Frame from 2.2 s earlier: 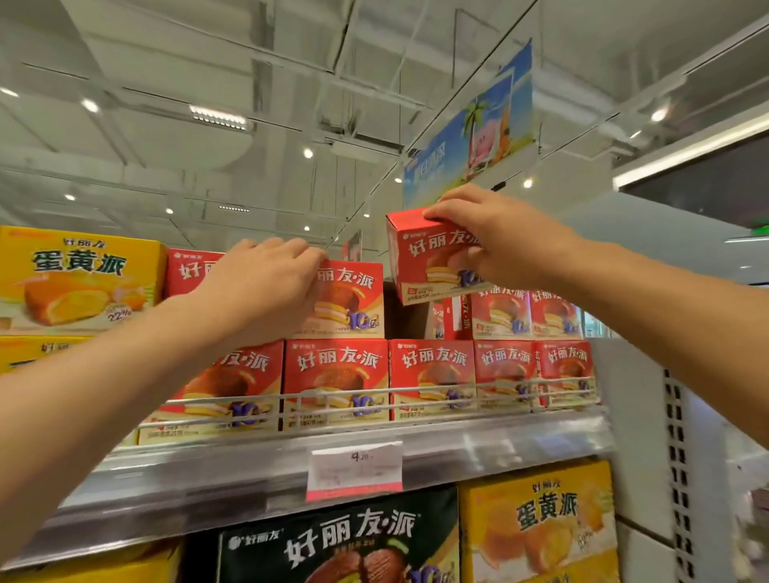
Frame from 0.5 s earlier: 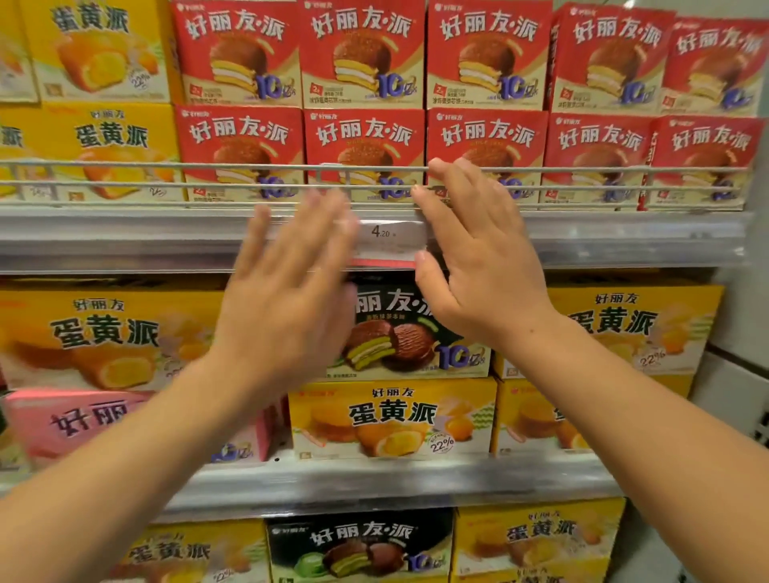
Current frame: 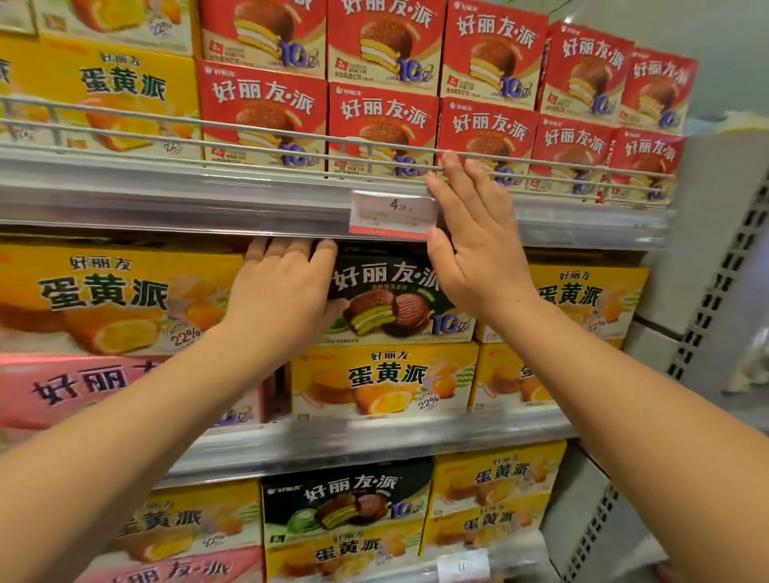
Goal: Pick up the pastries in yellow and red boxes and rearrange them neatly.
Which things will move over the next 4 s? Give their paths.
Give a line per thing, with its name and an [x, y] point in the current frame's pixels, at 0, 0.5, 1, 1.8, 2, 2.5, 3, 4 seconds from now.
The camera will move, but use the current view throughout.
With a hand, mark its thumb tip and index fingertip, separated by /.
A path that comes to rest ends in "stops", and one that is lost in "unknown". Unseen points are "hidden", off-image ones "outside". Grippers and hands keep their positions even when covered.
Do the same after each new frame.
dark green matcha pie box: [384, 295] [379, 300] [287, 451] [80, 492] [89, 505] [120, 538] [139, 523] [344, 463]
yellow egg yolk pie box: [114, 301] [114, 301] [114, 301] [114, 301] [110, 293] [123, 295] [138, 296] [386, 300]
left hand: [341, 303]/[319, 250] [329, 327]/[329, 269] [182, 487]/[126, 418] outside outside outside outside [247, 503]/[229, 445]
right hand: [433, 227]/[434, 169] [439, 328]/[441, 265] [345, 458]/[331, 387] [49, 335]/[78, 245] [83, 331]/[148, 235] [111, 322]/[163, 240] [148, 332]/[186, 240] [400, 313]/[428, 286]

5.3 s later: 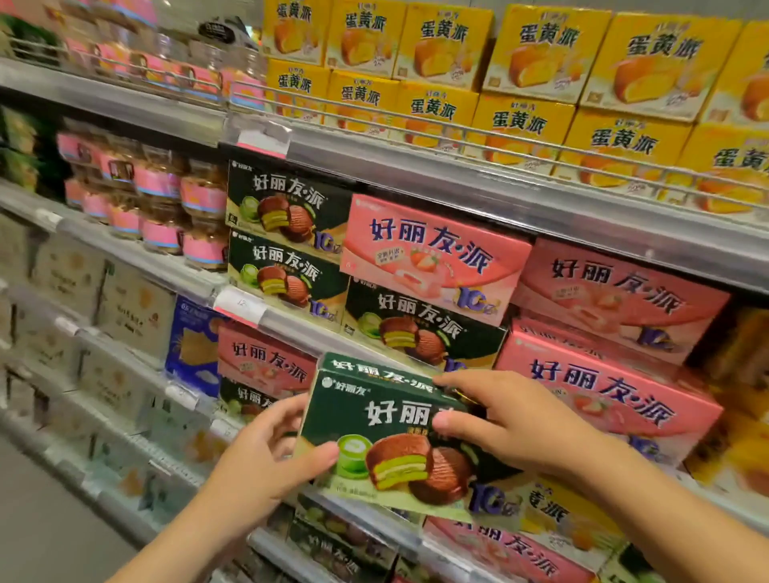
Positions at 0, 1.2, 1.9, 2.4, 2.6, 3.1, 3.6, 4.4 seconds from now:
dark green matcha pie box: [415, 439] [326, 388] [381, 390] [506, 420] [508, 424] [495, 421] [387, 329] [424, 257]
pink strawberry pie box: [433, 256] [421, 251] [546, 292] [641, 317] [632, 311] [647, 315] stops
left hand: [339, 461]/[321, 402] [253, 408]/[269, 364] [317, 406]/[331, 367] [440, 440]/[431, 390] [442, 443]/[433, 394] [432, 437]/[422, 388] [323, 342]/[338, 309] [323, 247]/[329, 185]
right hand: [438, 419]/[424, 376] [412, 257]/[462, 228] [549, 308]/[590, 263] [667, 329]/[709, 315] [651, 325]/[691, 311] [573, 382]/[560, 337] [416, 355]/[421, 291] [445, 266]/[464, 214]

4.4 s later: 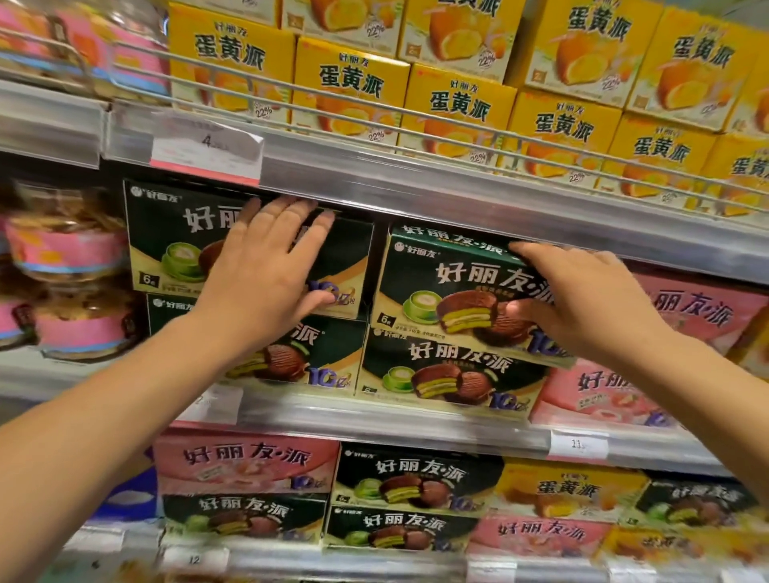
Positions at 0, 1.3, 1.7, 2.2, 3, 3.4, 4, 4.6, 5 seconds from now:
dark green matcha pie box: [478, 298] [470, 315] stops
pink strawberry pie box: [246, 463] [246, 463] [246, 463] [248, 461] [308, 579] outside outside outside outside
yellow egg yolk pie box: [567, 489] [567, 489] [567, 489] [567, 489] [567, 489] [567, 489] [567, 489] [562, 484] [549, 483]
left hand: [324, 301]/[319, 215] [308, 492]/[314, 449] [230, 494]/[220, 452] [230, 484]/[202, 454] outside/[261, 536] outside/[421, 550] outside/[638, 562] [577, 519]/[562, 458] [560, 497]/[540, 464]
right hand: [506, 306]/[511, 239] [435, 417]/[417, 361] [391, 458]/[389, 391] [389, 478]/[387, 397] outside/[382, 509] outside outside outside/[717, 564] outside/[736, 574]

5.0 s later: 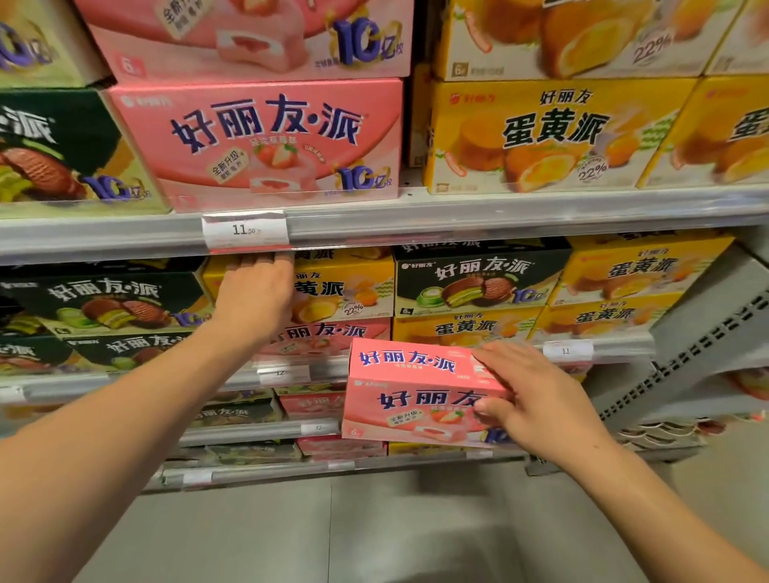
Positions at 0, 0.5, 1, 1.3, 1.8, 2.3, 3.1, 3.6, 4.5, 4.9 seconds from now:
pink strawberry pie box: [433, 392] [424, 427] [320, 395] [253, 333] [259, 298] [282, 281] [301, 285] stops
yellow egg yolk pie box: [306, 286] [293, 330] [132, 457] [123, 462] [129, 454] [162, 437] [206, 432] [399, 486] [610, 418] [618, 379]
left hand: [303, 296]/[279, 267] [276, 357]/[267, 302] [107, 510]/[106, 447] [103, 491]/[104, 427] [120, 458]/[119, 396] [152, 439]/[146, 378] [204, 455]/[211, 390] [359, 476]/[315, 372] [588, 422]/[524, 370] [480, 313]/[469, 250]
right hand: [471, 400]/[468, 341] [473, 435]/[465, 372] [406, 407]/[392, 345] [333, 342]/[319, 294] [323, 305]/[325, 274] [335, 284]/[337, 276] [237, 455]/[269, 367] [450, 528]/[467, 457] [641, 425]/[621, 362] [661, 390]/[648, 323]

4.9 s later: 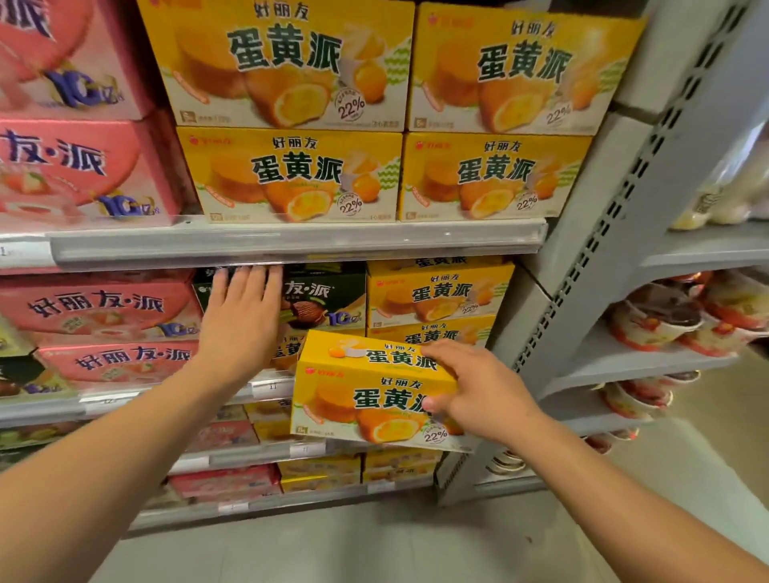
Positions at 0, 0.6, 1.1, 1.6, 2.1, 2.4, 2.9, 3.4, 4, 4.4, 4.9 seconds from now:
yellow egg yolk pie box: [382, 391] [394, 396] [347, 431] [281, 326] [284, 301] [288, 304] [294, 301] [291, 297] [268, 304] stops
dark green matcha pie box: [288, 298] [285, 302] [261, 356] [187, 476] [221, 432] [242, 416] [241, 408] [199, 432] outside outside outside
left hand: [283, 333]/[269, 273] [268, 326]/[270, 284] [217, 404]/[237, 341] [157, 535]/[169, 462] [189, 488]/[205, 413] [205, 462]/[228, 394] [219, 452]/[223, 388] [186, 476]/[175, 415] outside outside outside
right hand: [418, 400]/[418, 339] [431, 405]/[432, 344] [393, 438]/[369, 373] [316, 345]/[311, 287] [297, 307]/[309, 275] [309, 300]/[318, 272] [312, 298]/[316, 273] [314, 301]/[327, 276] outside outside outside

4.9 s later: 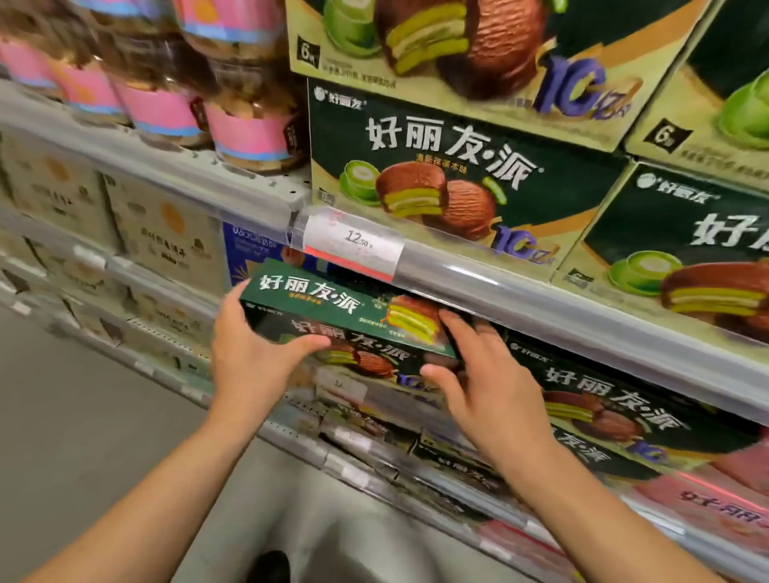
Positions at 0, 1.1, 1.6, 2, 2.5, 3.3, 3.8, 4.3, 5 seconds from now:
dark green matcha pie box: [348, 327] [390, 316] [390, 316] [390, 316] [390, 316] [390, 316] [390, 316] hidden hidden
yellow egg yolk pie box: [382, 433] [382, 433] [382, 433] [382, 433] [360, 411] [326, 415] [430, 570] outside outside
left hand: [332, 337]/[262, 279] [340, 402]/[346, 377] [395, 468]/[422, 415] [376, 508]/[374, 450] [337, 403]/[324, 380] [305, 428]/[296, 389] [389, 547]/[392, 492] outside outside
right hand: [422, 362]/[437, 308] [466, 497]/[465, 449] [590, 575]/[604, 505] [532, 567]/[536, 499] [403, 461]/[404, 435] [376, 473]/[383, 423] outside/[505, 561] outside outside

